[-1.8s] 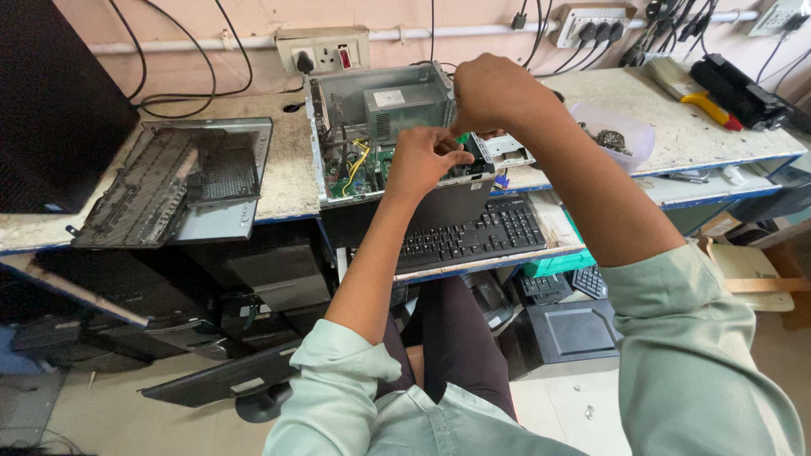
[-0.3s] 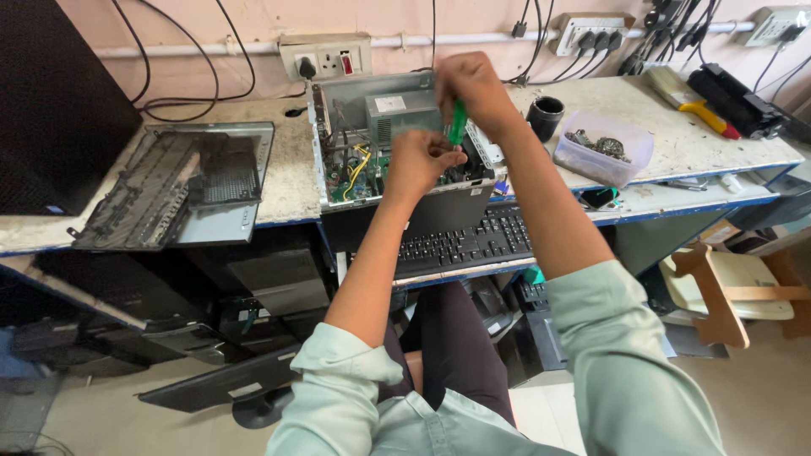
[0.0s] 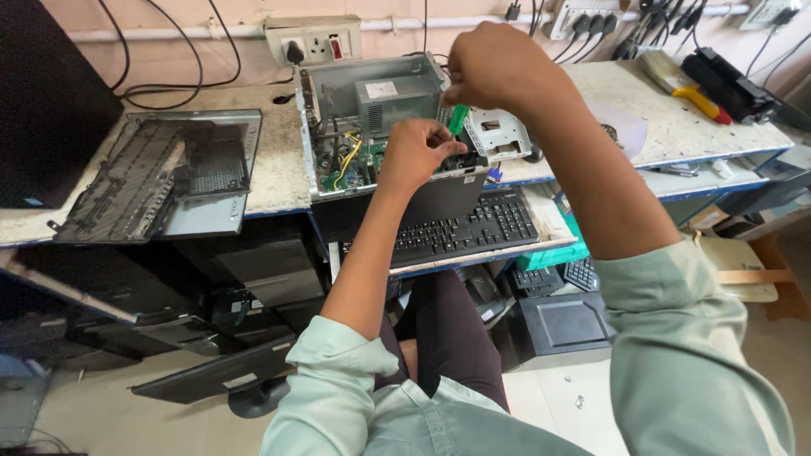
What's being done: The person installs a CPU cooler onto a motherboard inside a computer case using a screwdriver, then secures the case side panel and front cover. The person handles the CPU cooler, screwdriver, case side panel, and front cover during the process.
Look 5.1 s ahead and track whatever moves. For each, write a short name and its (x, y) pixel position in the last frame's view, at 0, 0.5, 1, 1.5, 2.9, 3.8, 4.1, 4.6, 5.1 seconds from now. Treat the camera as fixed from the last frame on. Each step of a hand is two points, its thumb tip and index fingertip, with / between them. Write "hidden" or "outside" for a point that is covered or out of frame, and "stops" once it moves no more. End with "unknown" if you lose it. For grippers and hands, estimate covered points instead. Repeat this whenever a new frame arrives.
left hand: (462, 151)/(448, 148) (461, 151)/(450, 152) (460, 142)/(459, 141) (452, 142)/(450, 140) (454, 142)/(454, 136) (454, 147)/(451, 146) (459, 137)/(449, 137) (456, 143)/(449, 136) (446, 144)/(443, 137)
right hand: (450, 104)/(471, 88) (436, 55)/(436, 75) (454, 129)/(439, 99) (430, 86)/(467, 81) (441, 46)/(438, 69) (422, 63)/(434, 89) (405, 69)/(432, 89) (462, 34)/(470, 85) (455, 61)/(450, 74)

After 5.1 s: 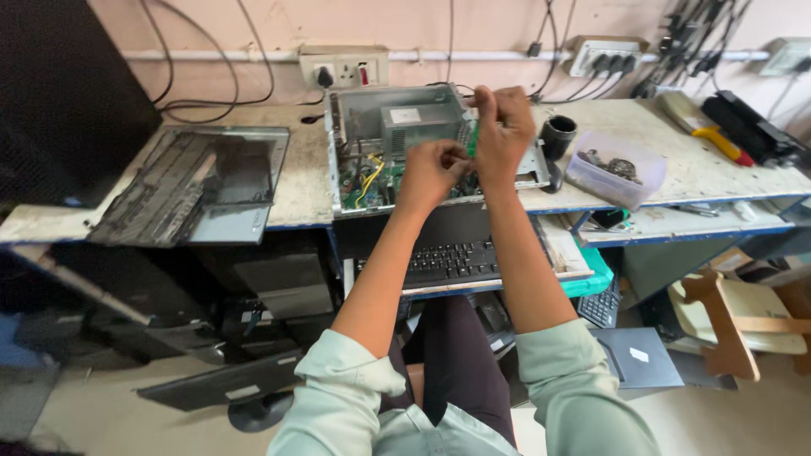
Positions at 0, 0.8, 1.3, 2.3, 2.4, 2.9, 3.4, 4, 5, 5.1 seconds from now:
green-handled screwdriver: (473, 142) (468, 133) (469, 138) (470, 148) (468, 147) (473, 135) (473, 148) (479, 128) (521, 117) (516, 116)
CPU cooler with black fan and metal heatsink: hidden hidden hidden hidden hidden hidden hidden (432, 189) (414, 126) (407, 124)
left hand: (465, 167)/(463, 160) (466, 164)/(471, 163) (476, 171)/(468, 164) (483, 171)/(470, 170) (483, 167)/(473, 166) (472, 162)/(474, 158) (477, 166)/(471, 170) (432, 152)/(443, 134) (415, 158)/(415, 117) (408, 163)/(408, 111)
right hand: (479, 90)/(474, 102) (484, 97)/(471, 94) (443, 101)/(472, 126) (465, 136)/(492, 120) (474, 145)/(472, 128) (466, 103)/(460, 123) (467, 110)/(458, 117) (465, 129)/(475, 117) (511, 108)/(530, 107) (504, 107)/(523, 106)

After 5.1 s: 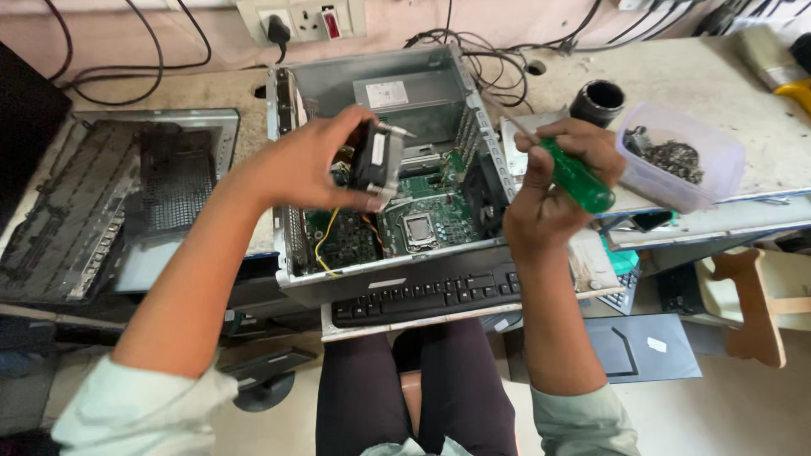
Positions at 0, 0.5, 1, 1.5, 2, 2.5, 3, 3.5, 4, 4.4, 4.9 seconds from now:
green-handled screwdriver: (555, 162) (504, 146) (501, 142) (484, 156) (500, 182) (496, 151) (528, 135) (750, 248) (486, 278) (471, 297) (473, 308)
CPU cooler with black fan and metal heatsink: (378, 161) (355, 159) (337, 147) (342, 159) (352, 165) (365, 162) (371, 159) (393, 210) (392, 221) (401, 240) (431, 222)
left hand: (383, 214)/(381, 125) (358, 204)/(357, 127) (331, 202)/(330, 115) (346, 209)/(337, 116) (365, 212)/(347, 130) (374, 209)/(359, 130) (376, 206)/(366, 128) (384, 250)/(383, 166) (389, 257)/(379, 176) (392, 277)/(391, 196) (421, 261)/(429, 184)
right hand: (535, 149)/(568, 142) (494, 149)/(533, 131) (487, 140)/(534, 118) (463, 160)/(506, 130) (494, 179)/(482, 159) (494, 153)/(547, 120) (524, 137)/(609, 118) (724, 244)/(802, 222) (450, 282)/(467, 247) (469, 291)/(466, 265) (454, 284)/(477, 277)

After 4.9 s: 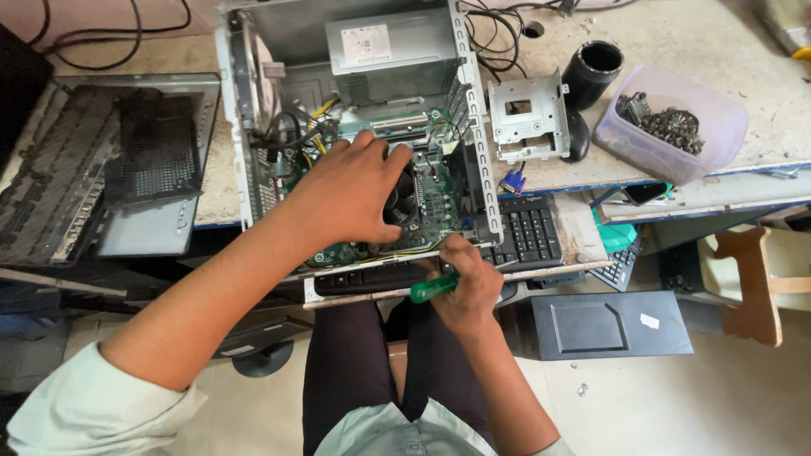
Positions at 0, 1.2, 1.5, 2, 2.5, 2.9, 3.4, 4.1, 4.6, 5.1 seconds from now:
CPU cooler with black fan and metal heatsink: (398, 198) (405, 200) (407, 201) (409, 200) stops
left hand: (392, 236)/(399, 156) (400, 234)/(405, 161) (401, 237)/(407, 162) (407, 233)/(406, 165) (410, 232)/(404, 163) stops

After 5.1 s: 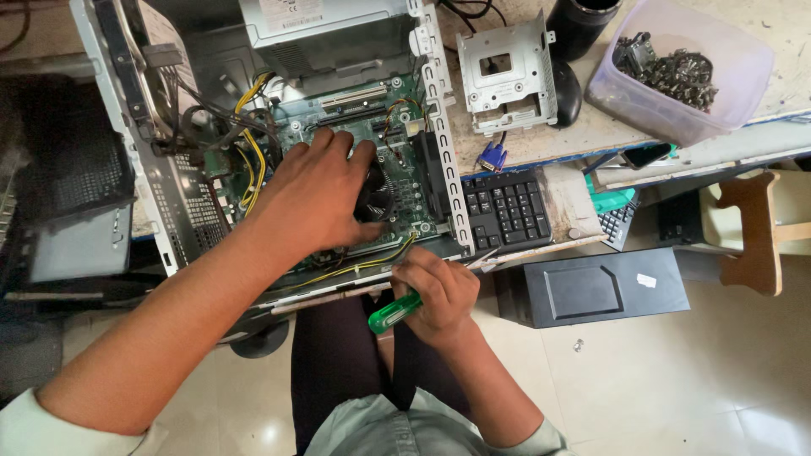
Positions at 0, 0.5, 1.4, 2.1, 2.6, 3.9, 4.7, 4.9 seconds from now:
green-handled screwdriver: (409, 304) (407, 304) (408, 303) (522, 321) (500, 314) (416, 259) (395, 252) (406, 251)
right hand: (396, 270)/(402, 266) (395, 270)/(402, 267) (392, 267)/(402, 266) (452, 336)/(473, 262) (438, 307)/(553, 261) (405, 244)/(429, 241) (399, 243)/(404, 214) (409, 243)/(422, 215)

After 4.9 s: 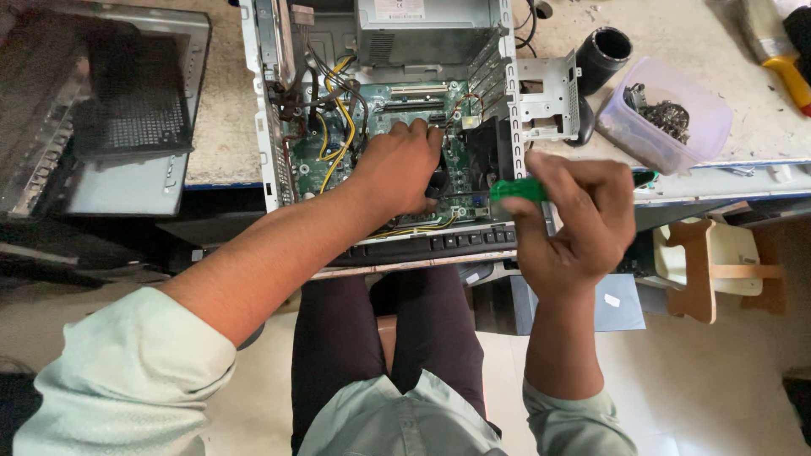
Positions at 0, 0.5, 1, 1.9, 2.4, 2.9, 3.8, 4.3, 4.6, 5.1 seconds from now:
green-handled screwdriver: (507, 191) (508, 183) (515, 181) (505, 174) (504, 124) (425, 115) (432, 114) (422, 111) (400, 115) (404, 104)
CPU cooler with black fan and metal heatsink: (435, 177) (435, 179) (432, 174) (414, 177) stops
left hand: (428, 209)/(422, 141) (429, 209)/(425, 142) (431, 217)/(421, 135) (356, 76)/(370, 56) (357, 80)/(357, 42) (358, 82)/(358, 52) (360, 81)/(360, 59) (396, 109)/(399, 84) (403, 127)/(408, 118) (417, 133)/(406, 121)
right hand: (500, 191)/(537, 156) (513, 184)/(541, 144) (502, 178)/(547, 138) (515, 178)/(547, 130) (520, 118)/(581, 79) (436, 102)/(469, 55) (441, 103)/(463, 57) (428, 92)/(444, 44) (413, 94)/(422, 42) (404, 88)/(411, 23)

